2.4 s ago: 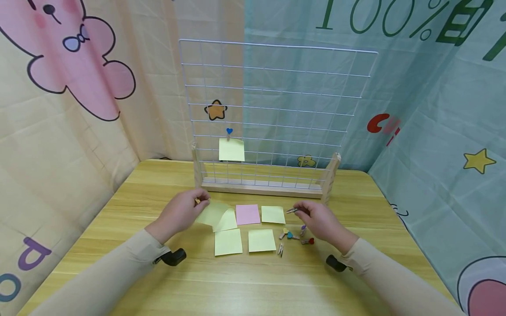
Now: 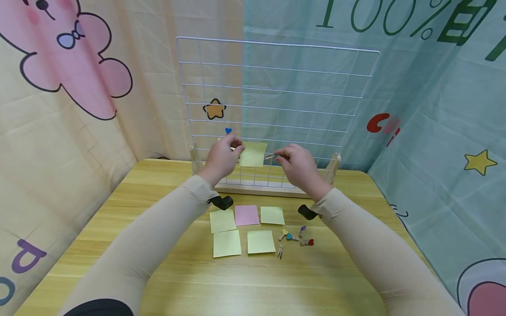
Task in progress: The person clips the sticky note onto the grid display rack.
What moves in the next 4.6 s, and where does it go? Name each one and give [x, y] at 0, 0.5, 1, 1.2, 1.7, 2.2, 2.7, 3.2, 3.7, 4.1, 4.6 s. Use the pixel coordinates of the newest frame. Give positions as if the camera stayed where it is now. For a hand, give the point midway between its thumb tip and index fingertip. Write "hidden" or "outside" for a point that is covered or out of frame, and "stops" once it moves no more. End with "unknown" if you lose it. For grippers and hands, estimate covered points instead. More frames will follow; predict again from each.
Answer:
wooden clip with teal heart: [272, 156] [267, 147] [267, 141] [266, 140] [264, 138] stops
right hand: [273, 157] [267, 148] [267, 141] [266, 140] [265, 139] [265, 138] stops

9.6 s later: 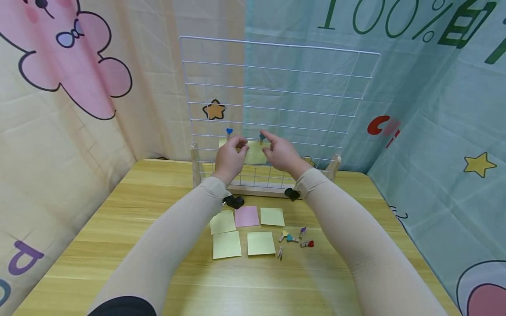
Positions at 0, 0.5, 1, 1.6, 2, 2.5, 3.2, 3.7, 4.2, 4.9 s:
left hand: [247, 144] [247, 144] [246, 145] [245, 145] [245, 145] [244, 145] [243, 146] [243, 147] [241, 147] [237, 150]

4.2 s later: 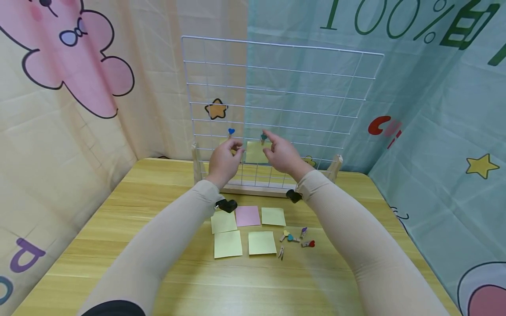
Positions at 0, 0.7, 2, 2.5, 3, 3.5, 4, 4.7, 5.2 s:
left hand: [242, 147] [238, 150] [239, 155] [222, 169] [217, 195] [214, 215] [213, 222] stops
right hand: [260, 139] [268, 145] [275, 150] [288, 169] [296, 197] [299, 224] [303, 241] [306, 239] [308, 237]

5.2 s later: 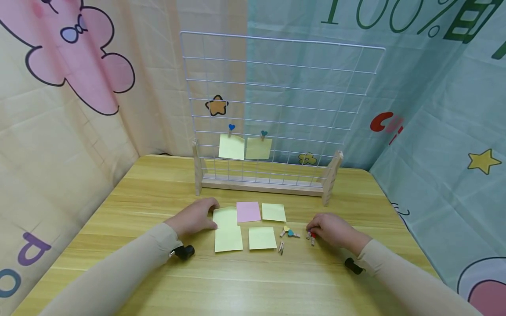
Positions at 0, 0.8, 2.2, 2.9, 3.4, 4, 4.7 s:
yellow sticky note: [225, 218] [225, 219] [227, 208] [246, 193] [264, 173] [274, 160] [279, 152]
wooden clip with purple heart: [309, 233] [307, 228] [309, 218] [305, 201] [301, 179] [297, 158] [293, 143]
left hand: [216, 220] [215, 210] [220, 199] [238, 185] [256, 165] [267, 154] [271, 147]
right hand: [308, 232] [308, 225] [309, 220] [306, 202] [302, 177] [299, 158] [294, 143]

